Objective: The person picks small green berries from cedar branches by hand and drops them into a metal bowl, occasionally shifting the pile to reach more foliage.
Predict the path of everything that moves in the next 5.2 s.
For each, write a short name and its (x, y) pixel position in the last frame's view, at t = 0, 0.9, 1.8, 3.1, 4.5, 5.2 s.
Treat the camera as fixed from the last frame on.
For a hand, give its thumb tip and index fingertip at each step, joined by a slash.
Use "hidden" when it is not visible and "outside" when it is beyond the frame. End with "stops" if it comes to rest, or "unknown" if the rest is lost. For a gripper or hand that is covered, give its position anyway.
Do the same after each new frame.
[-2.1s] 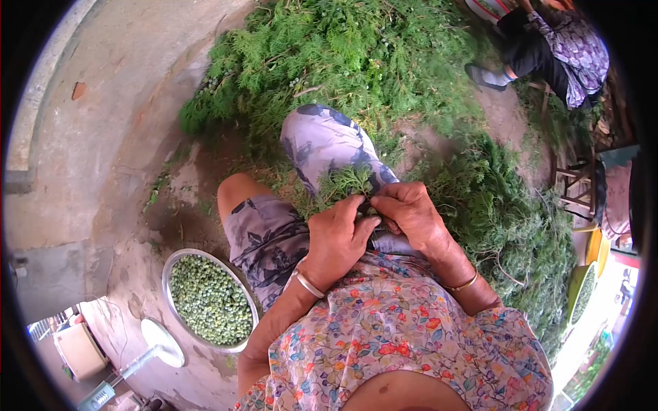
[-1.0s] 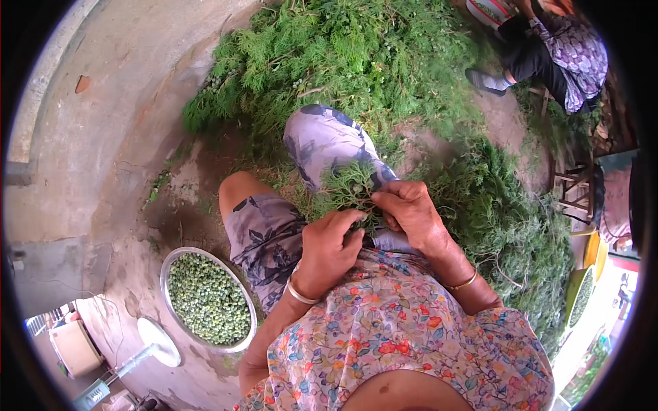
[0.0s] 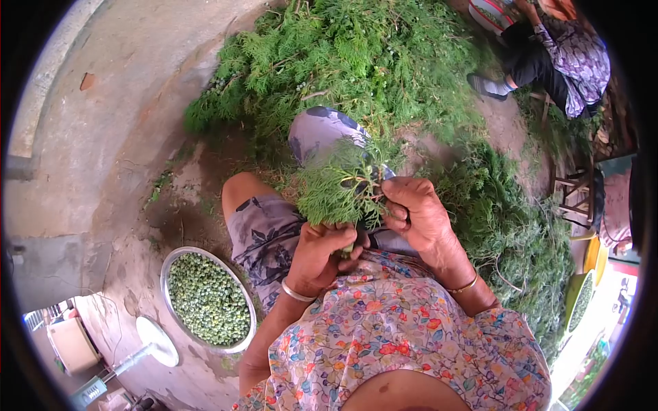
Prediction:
small cedar sprig: (341, 187) (356, 194) (356, 185) stops
handful of green berries: (347, 248) (312, 238) (333, 241) (325, 236) (321, 239) (325, 247)
left hand: (352, 237)/(358, 240) (304, 217)/(318, 211) (326, 212)/(335, 220) (309, 209)/(322, 207) (316, 210)/(330, 207) (314, 219)/(329, 220)
right hand: (387, 181)/(391, 197) (389, 190)/(393, 203) (345, 217)/(350, 213) (319, 222)/(314, 231) (319, 235)/(312, 221) (329, 212)/(327, 211)

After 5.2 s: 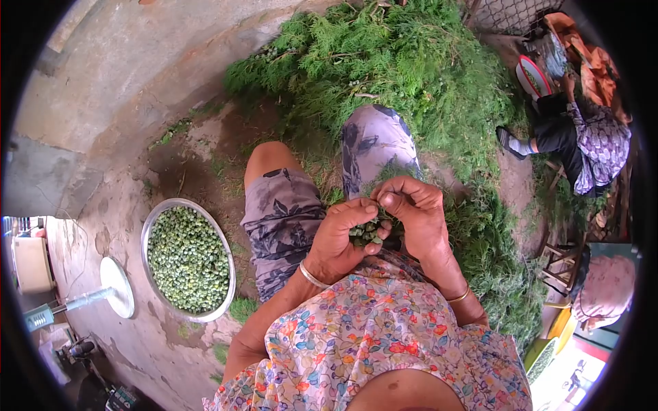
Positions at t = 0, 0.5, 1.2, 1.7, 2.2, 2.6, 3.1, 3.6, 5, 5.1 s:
small cedar sprig: (393, 175) (393, 175) (387, 200) (388, 204) (418, 165) (394, 169) (377, 182) (395, 189) (392, 175) (392, 173)
handful of green berries: (365, 232) (202, 244) hidden hidden hidden hidden hidden hidden hidden hidden
left hand: (364, 203)/(376, 208) (187, 230)/(195, 231) (174, 256)/(179, 261) (203, 233)/(207, 234) (263, 201)/(267, 192) (394, 207)/(388, 207) (367, 204)/(367, 217) (383, 231)/(379, 230) (401, 231)/(391, 214) (399, 228)/(389, 212)
right hand: (382, 200)/(381, 199) (460, 167)/(456, 157) (413, 205)/(421, 173) (421, 228)/(427, 190) (443, 184)/(440, 207) (422, 207)/(420, 229) (414, 217)/(417, 238) (426, 217)/(427, 235) (416, 210)/(414, 228) (413, 210)/(414, 230)

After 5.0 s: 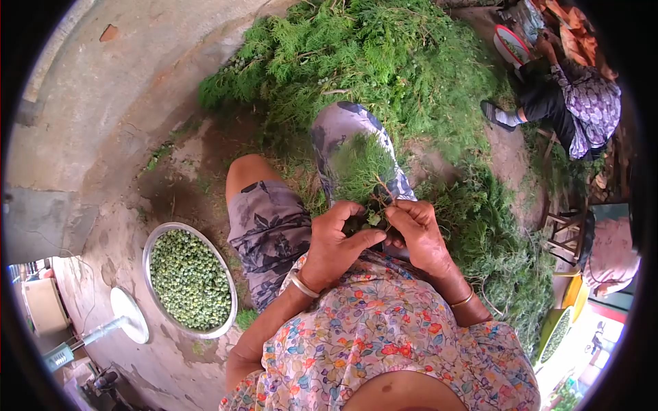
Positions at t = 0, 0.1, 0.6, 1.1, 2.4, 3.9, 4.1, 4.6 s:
small cedar sprig: (364, 175) (364, 172) (374, 185) (366, 169) hidden hidden hidden hidden
small cluster of green berries: (355, 223) (355, 223) (287, 216) hidden hidden hidden hidden hidden
left hand: (379, 233)/(366, 217) (376, 230)/(364, 215) (277, 218)/(287, 205) (159, 286)/(145, 287) (306, 139)/(298, 129) (350, 43)/(350, 41) (373, 51)/(367, 36) (381, 36)/(376, 35)
right hand: (391, 209)/(392, 229) (389, 210)/(392, 230) (404, 203)/(394, 218) (391, 206)/(386, 223) (501, 103)/(490, 101) (351, 49)/(360, 43) (356, 51)/(364, 41) (376, 43)/(382, 34)

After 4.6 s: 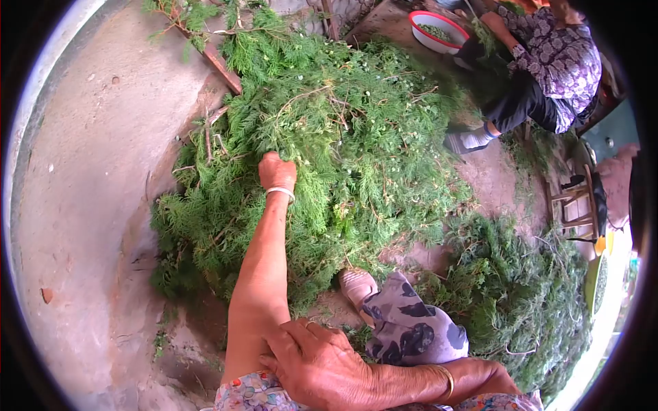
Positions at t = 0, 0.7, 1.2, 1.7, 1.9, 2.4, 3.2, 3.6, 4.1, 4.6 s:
long cedar branch with berries: (298, 136) (275, 228) (169, 381) (166, 387) (161, 404) outside (181, 410) (185, 410) (181, 406) (188, 409)
handful of green berries: hidden hidden hidden hidden hidden hidden hidden (193, 407) (189, 401) (174, 397)
left hand: (287, 162)/(280, 163) (236, 258)/(236, 262) (173, 378)/(176, 376) (147, 375)/(145, 369) (154, 385)/(157, 381) (162, 396)/(176, 385) (187, 400)/(186, 389) (191, 399)/(190, 390) (182, 389)/(183, 383) (156, 383)/(165, 381)
right hand: (278, 363)/(275, 339) (271, 366)/(275, 351) (213, 378)/(215, 371) (193, 368)/(189, 368) (194, 374)/(180, 370) (199, 387)/(193, 384) (205, 387)/(203, 383) (209, 386)/(206, 384) (208, 383)/(205, 381) (195, 380)/(200, 381)

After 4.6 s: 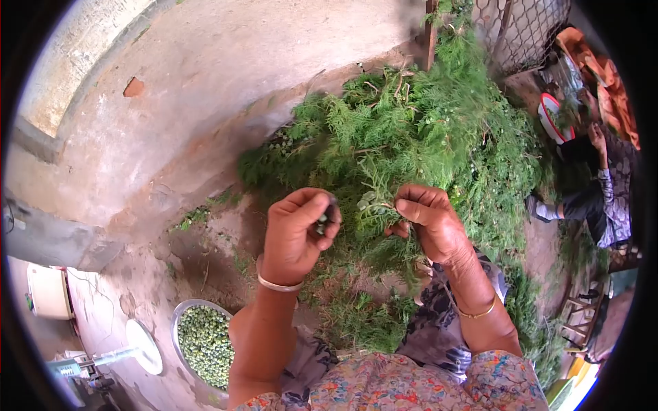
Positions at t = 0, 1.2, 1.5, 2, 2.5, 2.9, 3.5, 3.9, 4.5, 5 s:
long cedar branch with berries: (386, 221) (374, 227) (368, 228) (379, 220) (385, 218) (398, 219) (381, 235) (426, 222) (533, 205) hidden
handful of green berries: (322, 223) (353, 243) (359, 245) (342, 226) (325, 208) (341, 225) (352, 252) (267, 212) (331, 240) (351, 260)
left hand: (319, 196)/(329, 200) (359, 215)/(361, 216) (368, 217)/(372, 222) (310, 196)/(315, 197) (302, 189)/(332, 184) (336, 202)/(353, 200) (355, 227)/(361, 230) (254, 187)/(268, 191) (289, 201)/(348, 219) (311, 217)/(370, 242)
right hand: (398, 202)/(395, 208) (383, 222)/(383, 227) (382, 223)/(384, 226) (394, 213)/(395, 216) (398, 199)/(396, 202) (412, 187)/(409, 193) (391, 219)/(388, 223) (456, 179)/(452, 190) (572, 188)/(563, 181) (493, 276)/(501, 243)

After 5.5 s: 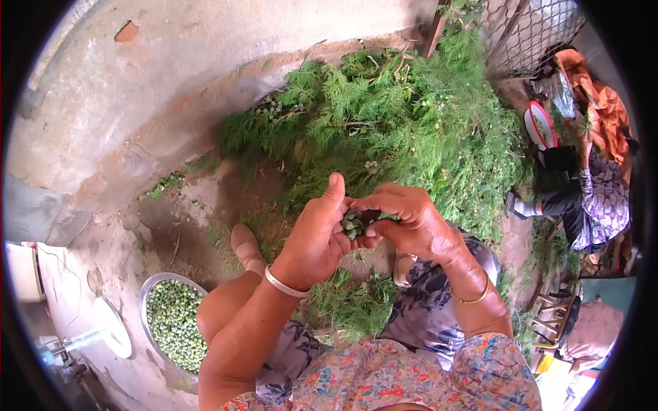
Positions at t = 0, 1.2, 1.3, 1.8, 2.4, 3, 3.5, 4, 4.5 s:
handful of green berries: (354, 223) (348, 221) (332, 208) (206, 197) hidden hidden hidden hidden hidden
left hand: (331, 177)/(373, 206) (358, 194)/(360, 195) (336, 178)/(340, 181) (197, 168)/(211, 174) (154, 322)/(139, 317) (295, 238)/(298, 234) (296, 248)/(293, 243) (360, 246)/(360, 246) (423, 225)/(420, 219)
right hand: (372, 226)/(361, 208) (396, 198)/(393, 194) (387, 213)/(384, 211) (380, 244)/(387, 236) (403, 227)/(409, 220) (428, 225)/(431, 215) (426, 225)/(424, 203) (452, 203)/(455, 189) (434, 236)/(439, 230)

